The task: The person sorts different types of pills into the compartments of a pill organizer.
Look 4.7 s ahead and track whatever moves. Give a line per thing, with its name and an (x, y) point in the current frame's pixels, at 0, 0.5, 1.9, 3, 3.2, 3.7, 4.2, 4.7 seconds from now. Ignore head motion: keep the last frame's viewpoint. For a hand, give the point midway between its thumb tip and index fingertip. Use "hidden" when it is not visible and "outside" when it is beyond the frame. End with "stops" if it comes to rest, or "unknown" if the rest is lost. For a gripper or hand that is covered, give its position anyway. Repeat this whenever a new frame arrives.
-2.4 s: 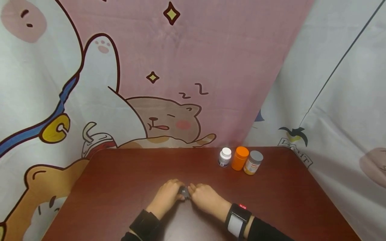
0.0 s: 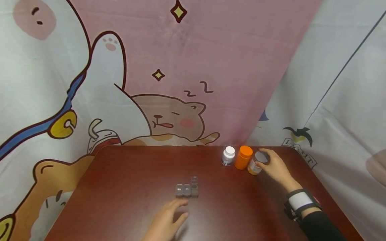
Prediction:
gray pill bottle with label: (256, 165) (243, 184) (201, 220) stops
gray bottle cap with orange inner rim: (261, 157) (249, 176) (202, 214) (203, 212) stops
left hand: (187, 210) (191, 210) (203, 222) (205, 220) stops
right hand: (259, 158) (247, 178) (198, 218) (199, 217) (199, 216) (199, 216) (202, 212) (199, 214)

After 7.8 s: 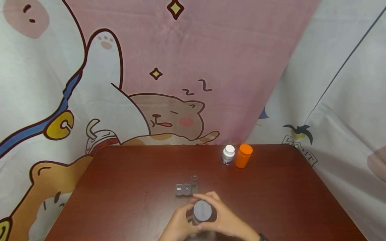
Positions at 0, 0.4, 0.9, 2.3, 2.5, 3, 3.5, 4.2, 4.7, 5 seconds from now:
right hand: (196, 213) (204, 215) (198, 214) (202, 215) (200, 215) (199, 215) (199, 216) (199, 214) (205, 211) (207, 218)

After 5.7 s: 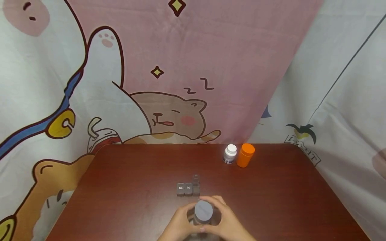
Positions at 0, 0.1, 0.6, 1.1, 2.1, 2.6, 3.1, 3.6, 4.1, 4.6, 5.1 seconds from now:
gray bottle cap with orange inner rim: (204, 210) (203, 211) (204, 210) (204, 211) (219, 201) (246, 197) (255, 195) stops
left hand: (205, 219) (205, 218) (205, 218) (204, 217) (205, 219) (204, 219) (204, 219) (205, 219) (204, 220) (186, 197) (186, 190)
right hand: (200, 216) (199, 215) (198, 215) (196, 217) (211, 206) (240, 199) (255, 199) (256, 201) (239, 201) (204, 218) (200, 218)

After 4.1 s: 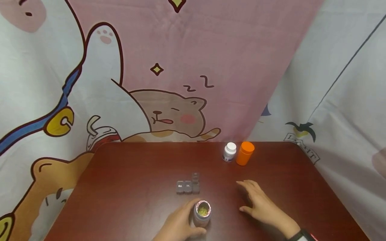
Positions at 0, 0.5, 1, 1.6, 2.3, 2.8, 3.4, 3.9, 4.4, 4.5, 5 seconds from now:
gray pill bottle with label: (202, 214) (202, 214) (202, 213) (212, 183) (210, 182) (209, 182) (208, 182) (208, 181) (208, 181) (209, 181) (213, 184)
left hand: (203, 218) (186, 195) (186, 189) (191, 190) stops
right hand: (239, 199) (204, 216) (200, 216) (209, 183) (210, 184) (208, 183) (206, 183) (205, 183) (206, 183) (207, 183) (212, 187)

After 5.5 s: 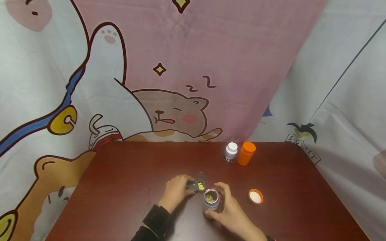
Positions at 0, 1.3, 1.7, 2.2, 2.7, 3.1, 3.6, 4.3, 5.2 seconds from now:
gray bottle cap with orange inner rim: (256, 196) hidden (256, 198) (256, 198) (241, 197) (224, 196) (211, 201) stops
left hand: (193, 189) (203, 208) (211, 210) stops
right hand: (210, 202) (241, 203) (254, 204) (253, 201) (238, 198) (225, 200) (211, 203) (212, 202) (209, 206)

